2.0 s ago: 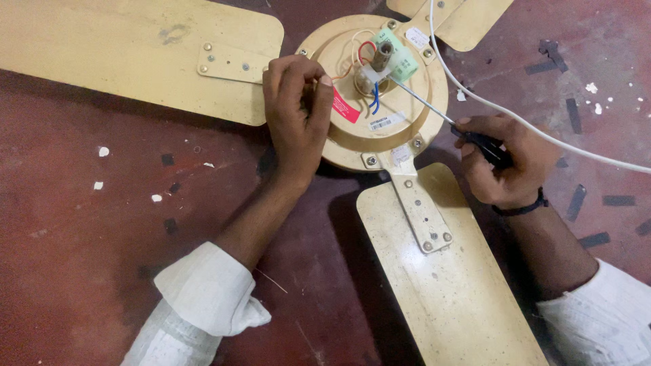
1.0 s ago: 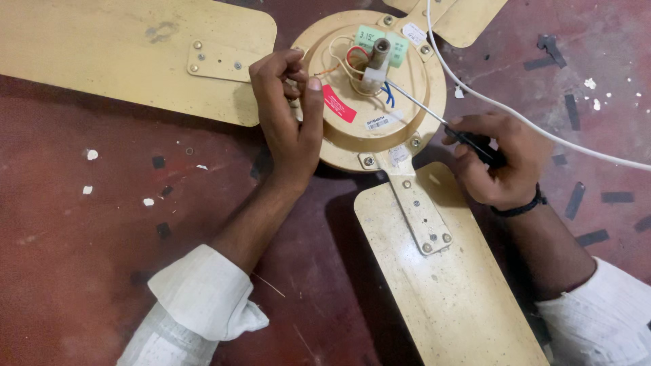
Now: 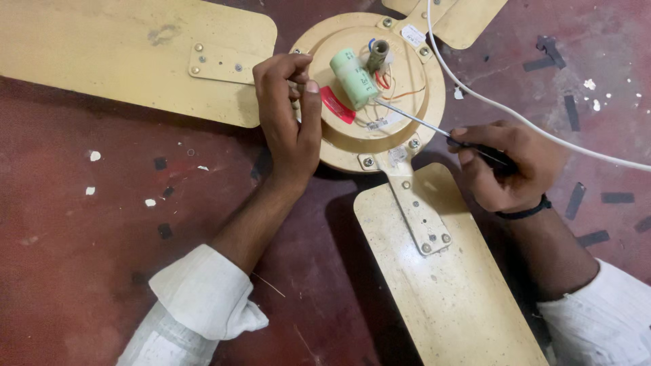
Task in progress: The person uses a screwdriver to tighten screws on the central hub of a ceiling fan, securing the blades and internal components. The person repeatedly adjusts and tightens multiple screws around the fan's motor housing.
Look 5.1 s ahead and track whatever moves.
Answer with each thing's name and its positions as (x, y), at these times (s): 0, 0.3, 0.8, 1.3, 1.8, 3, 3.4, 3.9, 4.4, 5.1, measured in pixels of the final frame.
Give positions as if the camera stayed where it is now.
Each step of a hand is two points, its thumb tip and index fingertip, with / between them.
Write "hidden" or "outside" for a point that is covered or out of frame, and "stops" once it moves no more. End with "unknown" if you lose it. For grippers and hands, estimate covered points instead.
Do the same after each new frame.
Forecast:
black-handled screwdriver: (447, 135) (446, 134) (463, 111) (444, 128) (449, 126) (458, 135) (463, 124) (444, 130) (448, 125) (460, 111)
fan shaft with green capacitor and wiring: (365, 72) (365, 64) (368, 60) (381, 65) (398, 59) (375, 67) (377, 53) (389, 67) (389, 65) (388, 53)
left hand: (310, 85)/(305, 60) (310, 86)/(307, 62) (339, 101)/(312, 52) (316, 86)/(306, 61) (331, 113)/(328, 86) (374, 109)/(325, 36) (336, 95)/(324, 51) (352, 105)/(351, 63) (360, 103)/(350, 60) (359, 105)/(359, 67)
right hand: (477, 145)/(469, 135) (474, 142)/(467, 131) (485, 121)/(481, 117) (463, 139)/(461, 127) (467, 138)/(465, 122) (489, 140)/(475, 129) (491, 127)/(483, 123) (470, 141)/(463, 128) (473, 137)/(469, 126) (490, 121)/(479, 104)

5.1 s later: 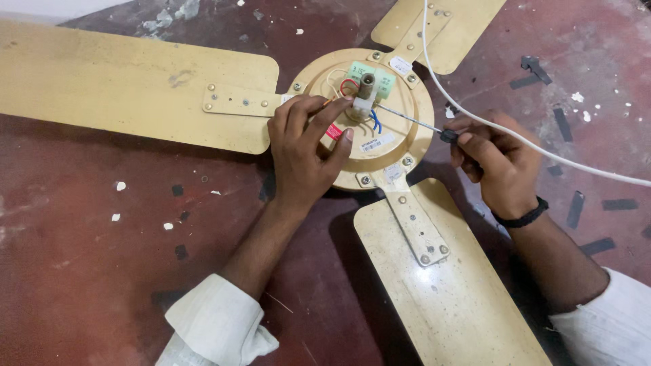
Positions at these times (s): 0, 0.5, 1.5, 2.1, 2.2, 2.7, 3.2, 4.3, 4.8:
black-handled screwdriver: (440, 132) (439, 132) (436, 130) (430, 137) (429, 139) (430, 140) (424, 147) (417, 152) (422, 157)
left hand: (348, 133)/(344, 101) (348, 132)/(345, 101) (348, 131)/(348, 101) (363, 119)/(349, 95) (364, 119)/(350, 100) (363, 117)/(349, 100) (369, 127)/(349, 86) (363, 125)/(349, 91) (366, 124)/(351, 91)
right hand: (469, 138)/(456, 124) (469, 137)/(452, 127) (448, 142)/(445, 128) (436, 144)/(426, 134) (436, 148)/(424, 137) (434, 156)/(426, 130) (435, 152)/(411, 134) (419, 168)/(401, 135) (419, 171)/(418, 148)

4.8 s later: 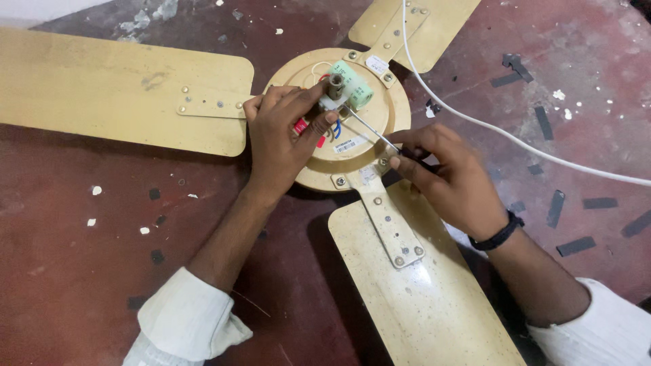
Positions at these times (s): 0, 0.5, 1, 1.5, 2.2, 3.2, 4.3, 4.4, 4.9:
black-handled screwdriver: (397, 150) (392, 154) (391, 156) (389, 154) (383, 148) (391, 154) (368, 144) (368, 141) (373, 144)
fan shaft with green capacitor and wiring: (343, 88) (342, 91) (347, 90) (345, 91) (345, 89) (355, 94) (343, 101) stops
left hand: (339, 118)/(325, 86) (338, 120)/(323, 89) (342, 121)/(328, 86) (336, 119)/(323, 87) (338, 119)/(323, 86) (321, 82)/(329, 69) outside/(357, 72) outside/(358, 70) (335, 10)/(365, 76)
right hand: (394, 165)/(393, 142) (396, 155)/(379, 138) (387, 159)/(373, 130) (387, 159)/(373, 132) (387, 177)/(373, 125) (389, 161)/(373, 129) (374, 176)/(361, 132) (370, 170)/(356, 124) (375, 145)/(359, 126)

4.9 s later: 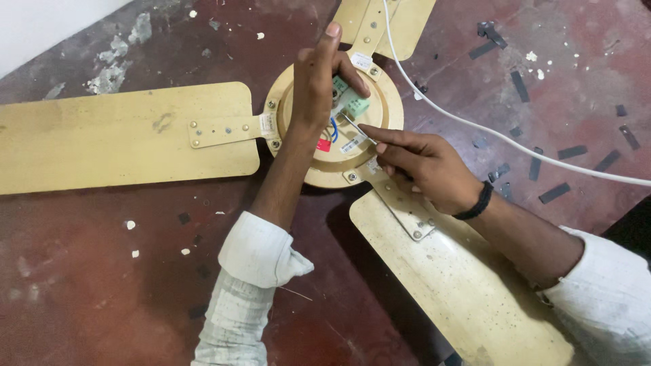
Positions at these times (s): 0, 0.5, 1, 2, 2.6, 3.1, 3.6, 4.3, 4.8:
black-handled screwdriver: (381, 147) (378, 143) (382, 153) (398, 158) (407, 217) (380, 198) (411, 121) (405, 127) (403, 129)
fan shaft with green capacitor and wiring: (344, 101) (345, 101) (344, 110) (341, 126) stops
left hand: (330, 36)/(363, 83) (329, 29)/(361, 82) (318, 30)/(358, 81) (307, 124)/(312, 115) (351, 207)/(359, 181) (320, 173)/(326, 168) (341, 135)/(318, 104) (334, 134)/(310, 108) (330, 133)/(309, 106)
right hand: (384, 150)/(365, 131) (391, 168)/(364, 124) (387, 158)/(383, 139) (401, 169)/(401, 144) (422, 233)/(420, 218) (421, 220)/(404, 205) (451, 125)/(440, 116) (444, 144)/(442, 130) (440, 147)/(439, 132)

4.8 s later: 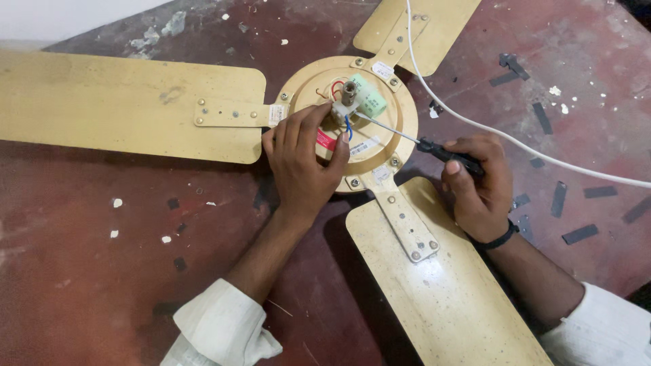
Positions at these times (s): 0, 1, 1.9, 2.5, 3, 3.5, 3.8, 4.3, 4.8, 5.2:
left hand: (344, 137)/(327, 107) (347, 138)/(329, 109) (342, 137)/(326, 106) (337, 135)/(327, 109) (334, 133)/(327, 107) stops
right hand: (455, 164)/(454, 149) (452, 163)/(451, 142) (438, 174)/(442, 152) (452, 173)/(444, 152) (450, 174)/(452, 146) (446, 170)/(452, 150) (462, 156)/(452, 136) (450, 155)/(460, 136) (456, 159)/(463, 132) (449, 162)/(458, 138)

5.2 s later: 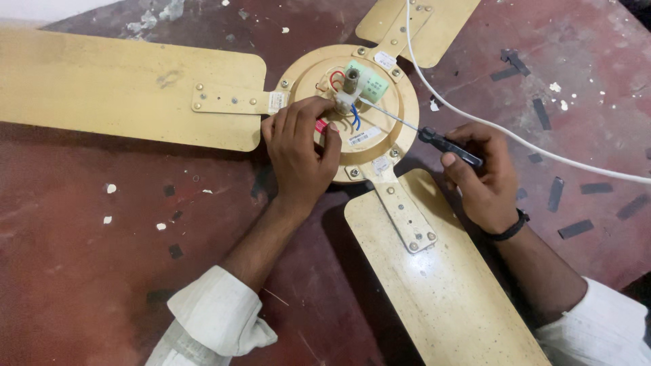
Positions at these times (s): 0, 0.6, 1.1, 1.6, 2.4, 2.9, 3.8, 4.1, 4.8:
right hand: (448, 160)/(458, 136) (448, 162)/(450, 143) (448, 157)/(453, 129) (461, 156)/(449, 138) (452, 157)/(449, 131) stops

